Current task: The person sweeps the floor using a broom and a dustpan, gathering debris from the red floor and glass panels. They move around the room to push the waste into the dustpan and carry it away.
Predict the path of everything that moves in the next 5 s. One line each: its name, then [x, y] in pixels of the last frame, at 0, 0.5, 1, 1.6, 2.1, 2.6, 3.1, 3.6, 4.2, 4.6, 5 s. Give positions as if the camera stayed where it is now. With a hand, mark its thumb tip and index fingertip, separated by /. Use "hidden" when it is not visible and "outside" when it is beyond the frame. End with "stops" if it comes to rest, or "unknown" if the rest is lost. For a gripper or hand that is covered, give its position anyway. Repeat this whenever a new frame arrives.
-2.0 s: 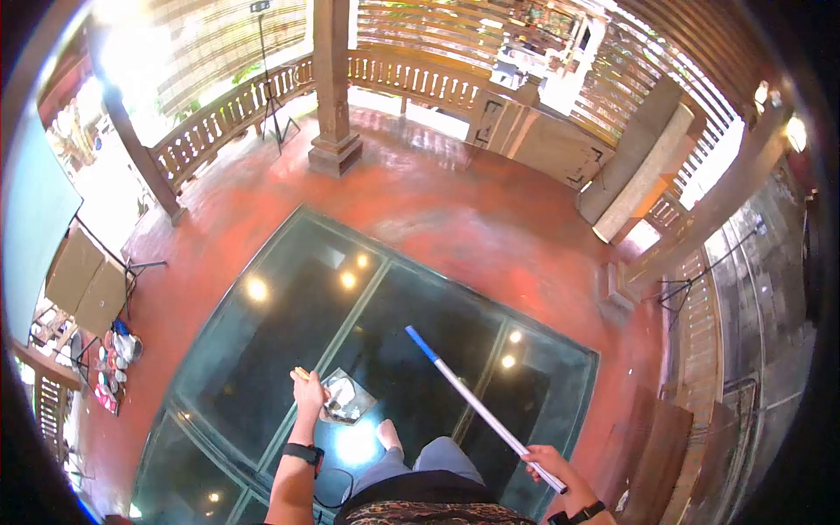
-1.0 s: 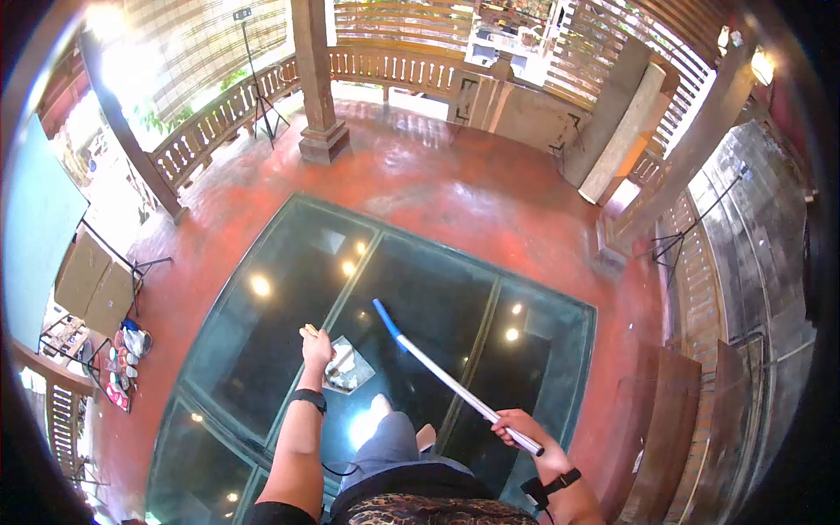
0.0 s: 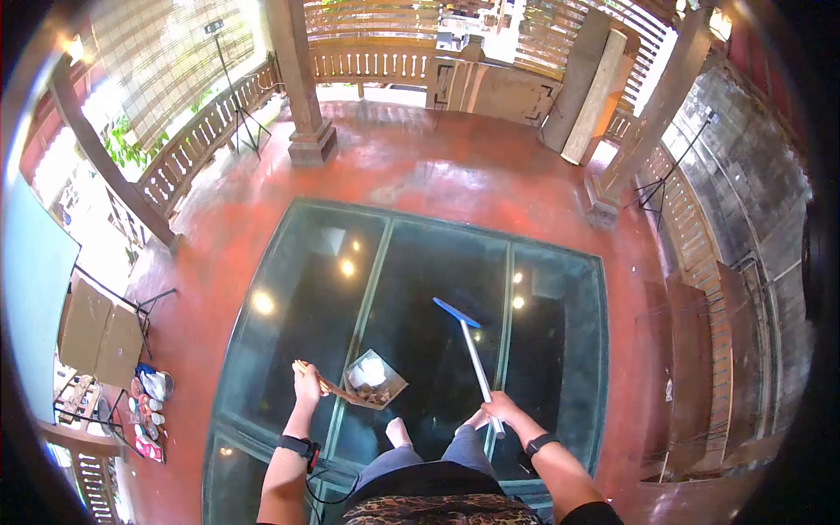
broom with blue head and white handle: [472, 352] [419, 386] [492, 396] [462, 416] [492, 407] [443, 411] [414, 504] [425, 506] [371, 508] outside [460, 522]
long-handled metal dustpan: [370, 381] [339, 392] [343, 394] [351, 403] [350, 428] [354, 479] [330, 523] outside outside outside outside
left hand: [311, 368]/[309, 367] [288, 383]/[286, 381] [305, 383]/[297, 376] [315, 372]/[303, 370] [303, 409]/[293, 406] [274, 501]/[272, 498] outside/[276, 524] outside outside outside outside
right hand: [483, 407]/[486, 408] [475, 449]/[473, 440] [536, 475]/[535, 463] [484, 478]/[485, 476] [536, 462]/[536, 458] [470, 458]/[471, 455] outside outside outside outside outside

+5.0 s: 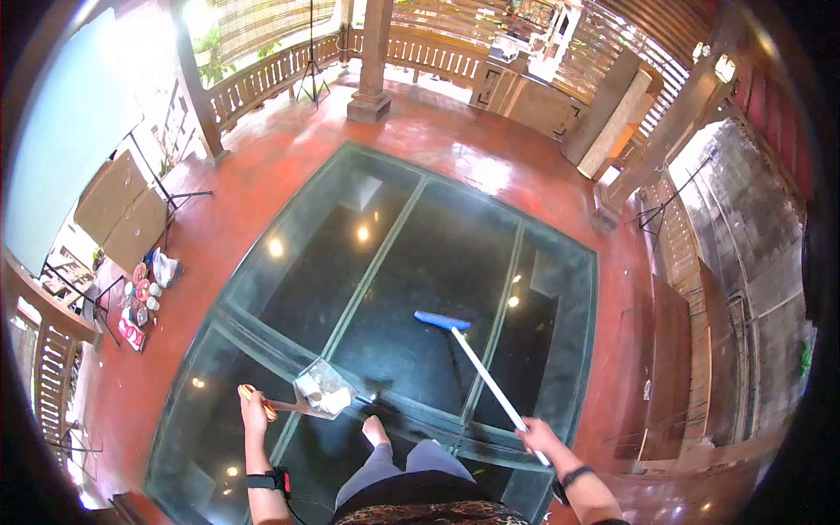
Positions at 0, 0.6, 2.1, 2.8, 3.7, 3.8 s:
broom with blue head and white handle: [478, 367] [484, 420] [441, 476] [384, 477] [347, 434] [332, 465]
long-handled metal dustpan: [322, 391] [387, 390] [325, 459] [282, 462] [273, 457] [274, 460]
left hand: [257, 395]/[256, 393] [306, 396]/[305, 392] [283, 451]/[280, 445] [260, 440]/[249, 430] [247, 414]/[238, 412] [247, 414]/[239, 412]
right hand: [518, 433]/[519, 429] [521, 487]/[525, 481] outside outside [377, 495]/[381, 491] [381, 523]/[383, 519]

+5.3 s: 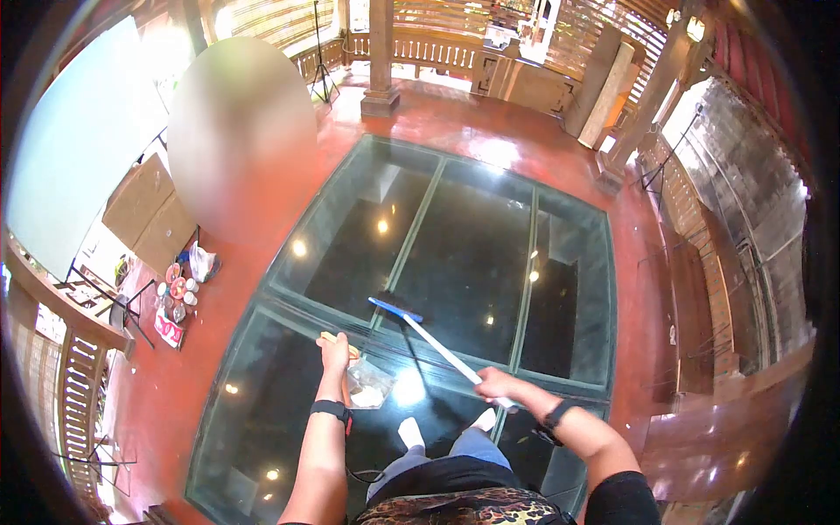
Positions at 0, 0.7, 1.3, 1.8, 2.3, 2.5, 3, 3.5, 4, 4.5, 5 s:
broom with blue head and white handle: [432, 343] [446, 401] [570, 333] [646, 319] [664, 265] [666, 249] [668, 224] [667, 185] [668, 165] [669, 168] [662, 172]
long-handled metal dustpan: [366, 385] [377, 389] [485, 328] [611, 269] [638, 215] [638, 200] [652, 181] [653, 159] [651, 148] stops
left hand: [340, 335]/[329, 339] [344, 339]/[334, 341] [449, 303]/[437, 295] [572, 237]/[569, 234] [615, 183]/[614, 181] [621, 174]/[619, 173] [633, 155]/[632, 154] [639, 140]/[637, 139] stops
right hand: [479, 389]/[479, 389] [512, 435]/[513, 437] [588, 408]/[585, 407] [650, 371]/[647, 376] [672, 302]/[670, 305] [675, 279]/[674, 283] [676, 248]/[676, 251] [678, 204]/[677, 207] [673, 177]/[673, 179] [670, 177]/[669, 178] [667, 183]/[666, 186]

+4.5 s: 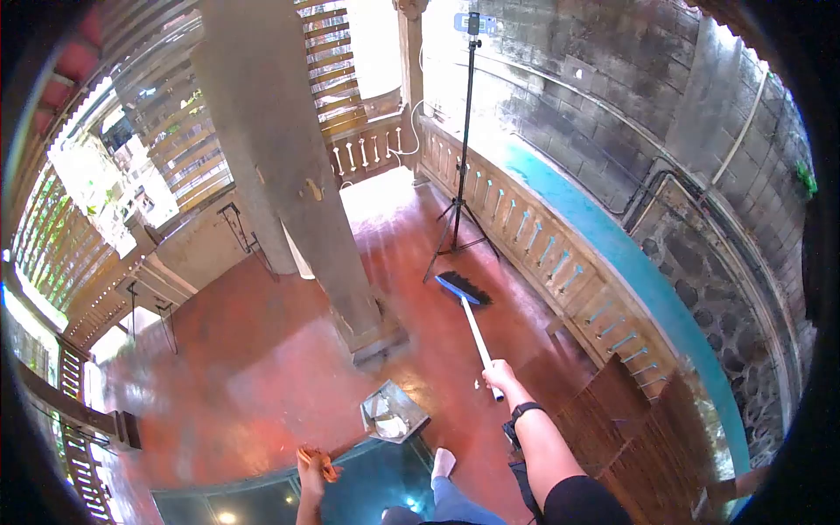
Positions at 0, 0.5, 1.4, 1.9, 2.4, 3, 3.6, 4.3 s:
broom with blue head and white handle: [474, 328] [460, 373] [491, 426] [448, 493] [475, 442] [480, 470] [448, 490] [404, 481]
long-handled metal dustpan: [391, 413] [382, 416] [361, 460] [356, 464] [367, 461] [371, 469] [362, 469] [327, 515]
small white paper scrap: [476, 385] [476, 385] [476, 385] [425, 435] [429, 460] [429, 460] [429, 460] hidden
left hand: [317, 454]/[313, 451] [311, 443]/[308, 440] [323, 454]/[322, 450] [339, 452]/[325, 436] [354, 444]/[343, 431] [365, 445]/[351, 436] [333, 451]/[333, 448] [257, 520]/[256, 515]
right hand: [488, 374]/[487, 375] [482, 440]/[486, 429] [492, 492]/[493, 486] outside [473, 503]/[476, 497] outside/[459, 524] outside outside/[453, 518]

